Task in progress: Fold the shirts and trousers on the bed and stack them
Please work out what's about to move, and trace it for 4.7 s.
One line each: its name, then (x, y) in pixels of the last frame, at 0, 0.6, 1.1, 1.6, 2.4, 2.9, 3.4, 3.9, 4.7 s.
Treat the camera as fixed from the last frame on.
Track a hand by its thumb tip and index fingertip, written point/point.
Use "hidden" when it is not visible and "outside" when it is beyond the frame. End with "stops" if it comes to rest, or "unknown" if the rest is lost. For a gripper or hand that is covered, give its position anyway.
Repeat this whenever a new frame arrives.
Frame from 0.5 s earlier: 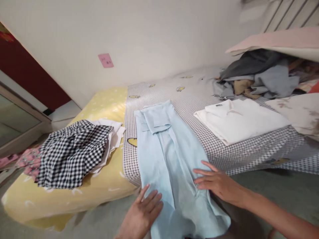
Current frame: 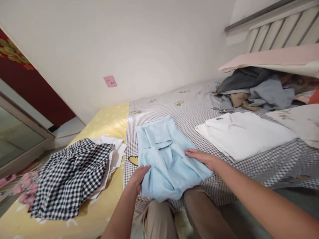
left hand: (152, 163)/(151, 165) (147, 162)/(145, 162) (145, 163)/(144, 163) (142, 163)/(142, 163) (144, 197)/(149, 203) (162, 184)/(154, 193) (160, 160)/(164, 157) (163, 162)/(164, 160) (164, 160)/(163, 159)
right hand: (184, 153)/(183, 154) (189, 142)/(189, 147) (187, 146)/(185, 138) (174, 157)/(169, 150) (175, 155)/(170, 149) (175, 155)/(170, 148) (175, 155)/(170, 149) (177, 157)/(174, 154) (187, 149)/(186, 151)

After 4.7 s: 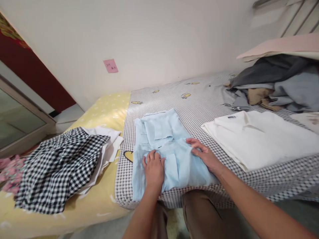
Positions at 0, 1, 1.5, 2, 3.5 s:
left hand: (162, 159)/(161, 157) (161, 158)/(160, 156) (161, 158)/(159, 155) (126, 165)/(133, 164) (136, 182)/(140, 172)
right hand: (190, 149)/(189, 151) (172, 149)/(168, 144) (181, 169)/(174, 161) (178, 168)/(173, 160) (213, 169)/(205, 168)

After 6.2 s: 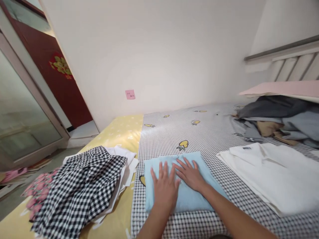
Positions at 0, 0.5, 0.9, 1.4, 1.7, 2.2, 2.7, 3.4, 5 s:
light blue shirt: (178, 185) (177, 183) (179, 183) (177, 184) (179, 184) (181, 183) (176, 181) (176, 181) (176, 168)
left hand: (177, 178)/(174, 165) (173, 183)/(171, 171) unknown
right hand: (177, 172)/(172, 164) (187, 175)/(182, 163) (213, 178)/(207, 167) (189, 168)/(188, 159) (191, 169)/(189, 161) (196, 191)/(192, 178) (195, 189)/(192, 177) (195, 188)/(192, 176) (174, 162)/(172, 159)

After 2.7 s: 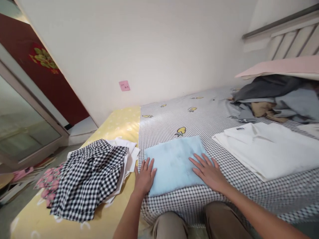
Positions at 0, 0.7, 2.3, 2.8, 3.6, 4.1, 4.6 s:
light blue shirt: (174, 164) (174, 164) (174, 152) (178, 144) (187, 166) (190, 171) (189, 170)
right hand: (192, 168)/(189, 159) (192, 168)/(189, 158) (171, 147)/(169, 145) (192, 146)/(184, 142) (228, 165)/(222, 163) (228, 175)/(236, 168) (201, 172)/(196, 163)

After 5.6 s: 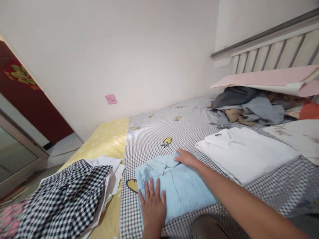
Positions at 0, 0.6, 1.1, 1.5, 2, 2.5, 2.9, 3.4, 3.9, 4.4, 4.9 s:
left hand: (160, 192)/(159, 179) (160, 192)/(159, 179) (160, 192)/(159, 186) (181, 186)/(181, 183) (180, 192)/(178, 182) (179, 192)/(177, 180) (179, 192)/(177, 180) (184, 192)/(179, 179) stops
right hand: (177, 158)/(176, 153) (181, 165)/(175, 154) (188, 185)/(184, 179) (189, 188)/(188, 185) (196, 190)/(190, 181) (206, 171)/(203, 162) (192, 161)/(191, 159) (191, 154)/(193, 158) (186, 156)/(185, 156) (185, 154)/(184, 155) (184, 181)/(179, 172)

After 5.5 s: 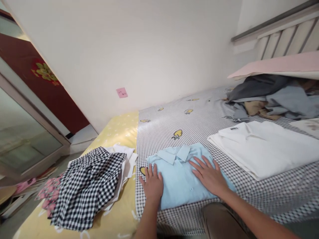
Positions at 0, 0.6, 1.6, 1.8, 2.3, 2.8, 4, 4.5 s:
left hand: (157, 174)/(155, 165) (158, 173)/(155, 164) (149, 187)/(152, 183) (150, 186)/(156, 185) (157, 182)/(159, 185) (155, 179)/(157, 185) (148, 174)/(148, 180) (158, 172)/(155, 170)
right hand: (193, 170)/(189, 162) (192, 169)/(189, 161) (194, 171)/(191, 163) (194, 171)/(191, 163) (194, 171)/(190, 163) (196, 169)/(190, 161) (213, 159)/(213, 155) (205, 161)/(205, 158)

